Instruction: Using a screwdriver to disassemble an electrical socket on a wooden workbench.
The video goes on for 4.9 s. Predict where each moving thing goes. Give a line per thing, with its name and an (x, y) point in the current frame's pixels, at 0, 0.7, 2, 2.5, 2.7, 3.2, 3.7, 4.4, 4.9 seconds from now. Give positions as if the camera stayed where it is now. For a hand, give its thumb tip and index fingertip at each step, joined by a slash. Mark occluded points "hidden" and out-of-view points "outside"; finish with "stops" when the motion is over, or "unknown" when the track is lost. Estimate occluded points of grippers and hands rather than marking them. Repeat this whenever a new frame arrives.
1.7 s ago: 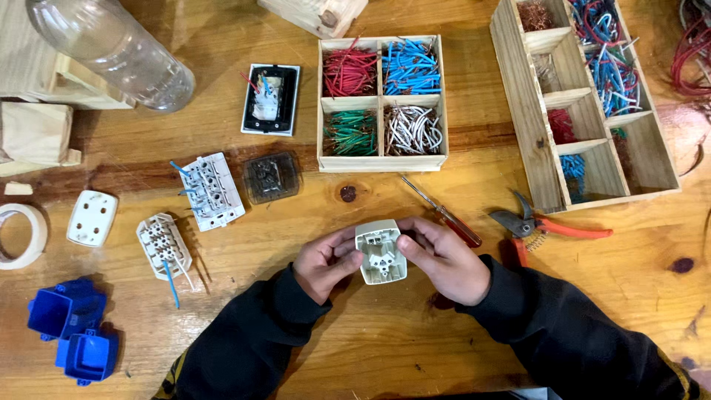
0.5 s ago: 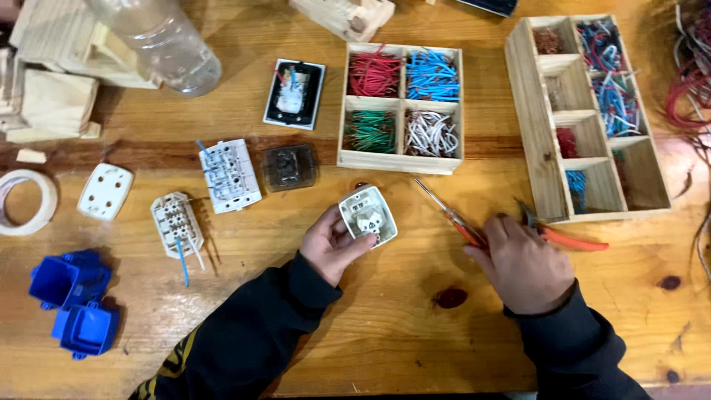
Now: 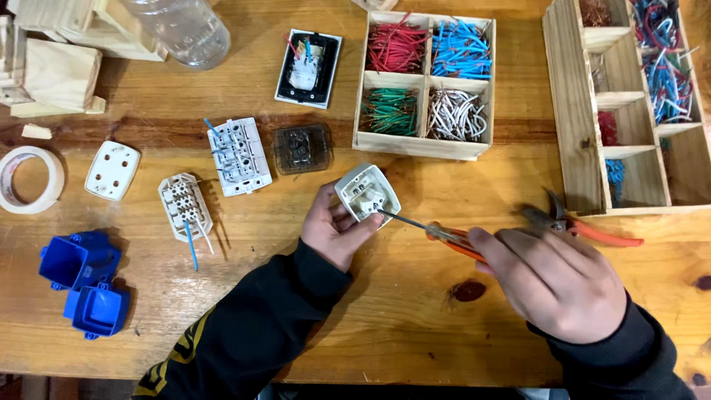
white electrical socket housing: (368, 196) (368, 198) (366, 198) (361, 184) (357, 184) (352, 184) (354, 189) (353, 181) (346, 175)
orange-handled screwdriver: (438, 232) (429, 225) (409, 237) (410, 223) (409, 218) (400, 218) (405, 218) (403, 215) (394, 216)
left hand: (379, 219)/(356, 190) (379, 221)/(356, 191) (390, 213)/(361, 184) (384, 198)/(353, 179) (377, 197)/(352, 172) (376, 196)/(351, 166) (379, 200)/(340, 189) (376, 192)/(351, 170) (368, 188)/(343, 163)
right hand: (482, 256)/(478, 232) (472, 249)/(460, 223) (404, 268)/(423, 232) (400, 249)/(430, 221) (398, 246)/(431, 208) (401, 240)/(430, 240) (446, 240)/(426, 226) (445, 247)/(421, 221) (393, 247)/(421, 215)

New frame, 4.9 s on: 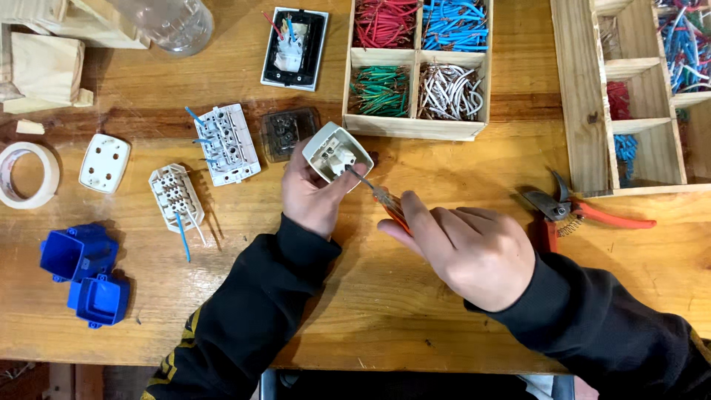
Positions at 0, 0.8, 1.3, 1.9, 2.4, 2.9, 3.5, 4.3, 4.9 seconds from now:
left hand: (361, 169)/(335, 144) (365, 171)/(335, 150) (368, 176)/(335, 157) (364, 175)/(334, 151) (362, 173)/(327, 156) (366, 175)/(335, 142) (359, 171)/(331, 148) (363, 169)/(331, 142) (360, 168)/(328, 142)
right hand: (384, 230)/(411, 196) (384, 222)/(418, 205) (419, 209)/(397, 215) (427, 196)/(404, 195) (380, 214)/(431, 220) (401, 217)/(384, 209) (385, 202)/(430, 213) (400, 215)/(413, 184) (379, 234)/(409, 178)

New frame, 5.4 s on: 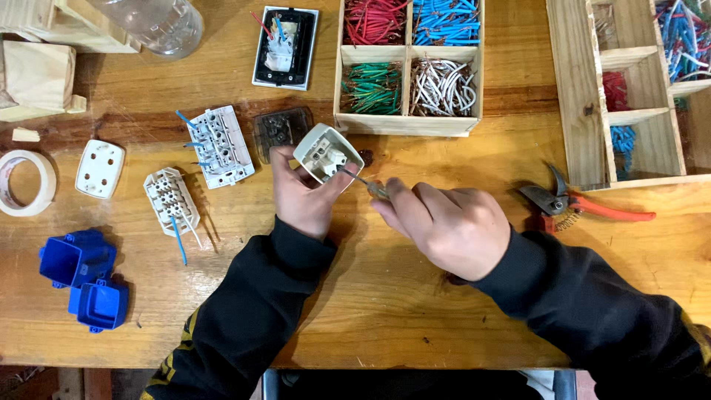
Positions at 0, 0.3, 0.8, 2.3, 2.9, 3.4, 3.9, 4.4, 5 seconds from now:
white electrical socket housing: (329, 157) (323, 156) (323, 157) (319, 162) (320, 170) (318, 175) (330, 177) (327, 175) (333, 163)
left hand: (353, 167)/(307, 154) (347, 166)/(314, 136) (352, 165)/(314, 131) (350, 166)/(300, 142) (349, 177)/(310, 155) (349, 187)/(310, 158) (360, 188)/(323, 176) (358, 178)/(320, 173) (348, 180)/(330, 159)
right hand: (375, 208)/(397, 185) (431, 199)/(392, 189) (397, 191)/(386, 193) (388, 188)/(395, 215) (388, 199)/(372, 187) (394, 202)/(372, 198) (397, 212)/(379, 205) (389, 208)/(377, 188) (395, 200)/(378, 200)

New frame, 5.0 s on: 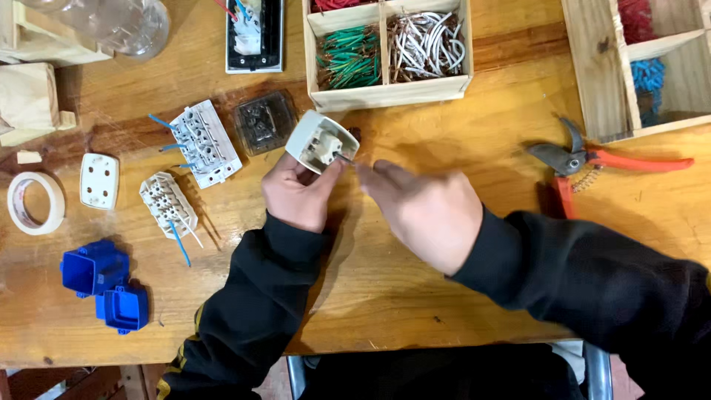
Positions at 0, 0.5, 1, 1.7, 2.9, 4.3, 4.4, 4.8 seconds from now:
white electrical socket housing: (322, 143) (321, 149) (323, 152) (319, 151) (315, 153) (328, 152) stops
orange-handled screwdriver: (354, 164) (354, 166) (381, 174) (346, 170) (361, 174) (354, 173) (359, 177) (354, 187)
left hand: (339, 159)/(319, 139) (341, 164)/(314, 140) (345, 166)/(318, 159) (343, 167)/(327, 157) (335, 168)/(311, 145) (344, 170)/(335, 158) (349, 171)/(337, 157) (348, 181)/(334, 166)
right hand: (382, 177)/(365, 179) (393, 187)/(373, 186) (385, 176)/(367, 166) (395, 180)/(360, 172) (390, 196)/(366, 163) (385, 193)/(363, 175) (402, 188)/(371, 172) (384, 229)/(365, 210)

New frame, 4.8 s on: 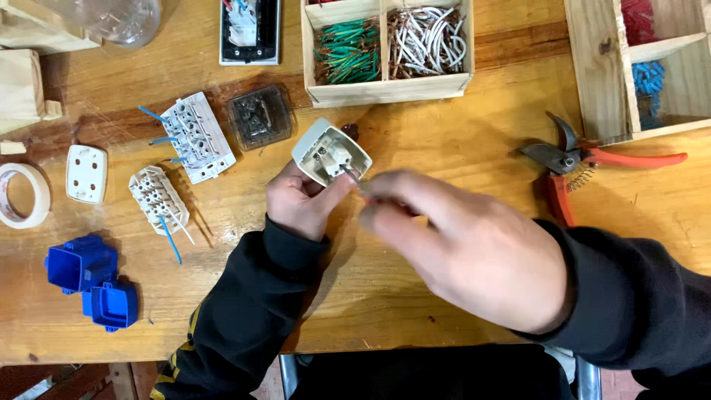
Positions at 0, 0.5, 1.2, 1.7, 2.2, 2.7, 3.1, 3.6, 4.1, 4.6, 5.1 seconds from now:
white electrical socket housing: (331, 154) (321, 147) (320, 147) (317, 149) (318, 152) (322, 150) (330, 153) (328, 154) (323, 157) (323, 161) (325, 163)
orange-handled screwdriver: (362, 187) (371, 170) (344, 175) (347, 173) (349, 176) (352, 178) (354, 182) (367, 180) (378, 178) (354, 177) (379, 187)
left hand: (351, 180)/(337, 163) (343, 172)/(330, 150) (340, 171)/(329, 153) (340, 169)/(336, 151) (346, 172)/(335, 156) (345, 172)/(338, 151) (350, 172)/(340, 158) (349, 169)/(335, 153) (344, 167)/(319, 167) (343, 172)/(320, 165) (342, 174)/(309, 175)
right hand: (392, 230)/(373, 211) (365, 179)/(424, 183) (381, 192)/(360, 182) (372, 179)/(367, 173) (369, 197)/(366, 172) (393, 174)/(370, 176) (388, 189)/(369, 192) (417, 182)/(376, 181) (379, 187)/(410, 190) (392, 196)/(361, 177) (384, 186)/(367, 180)

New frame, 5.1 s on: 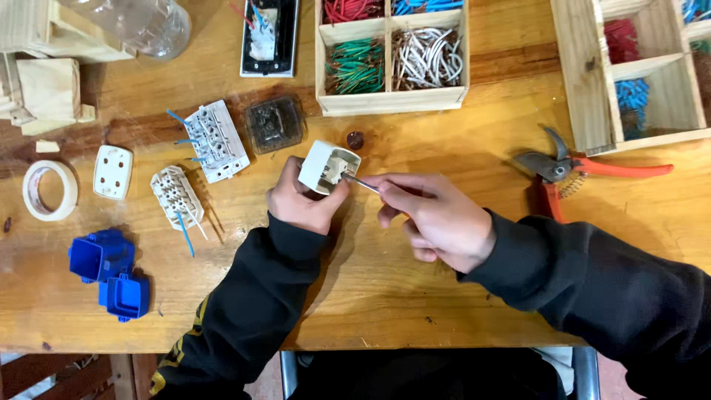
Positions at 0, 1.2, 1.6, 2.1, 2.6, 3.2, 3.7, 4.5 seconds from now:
white electrical socket housing: (329, 169) (357, 196) (364, 184) (366, 177) (350, 171) (347, 170) (347, 167) (354, 190)
orange-handled screwdriver: (377, 190) (405, 182) (412, 173) (408, 173) (416, 180) (394, 187) (392, 170) hidden
left hand: (344, 180)/(314, 179) (364, 231)/(360, 184) (366, 204)/(351, 153) (383, 236)/(343, 143) (365, 208)/(331, 151) (367, 207)/(326, 150) (365, 203)/(328, 147) (362, 219)/(342, 157)
right hand: (380, 188)/(366, 183) (380, 209)/(381, 204) (390, 192)/(397, 201) (387, 181)/(393, 201) (424, 190)/(432, 177) (399, 195)/(413, 186) (389, 189)/(404, 127) (357, 178)/(356, 141)

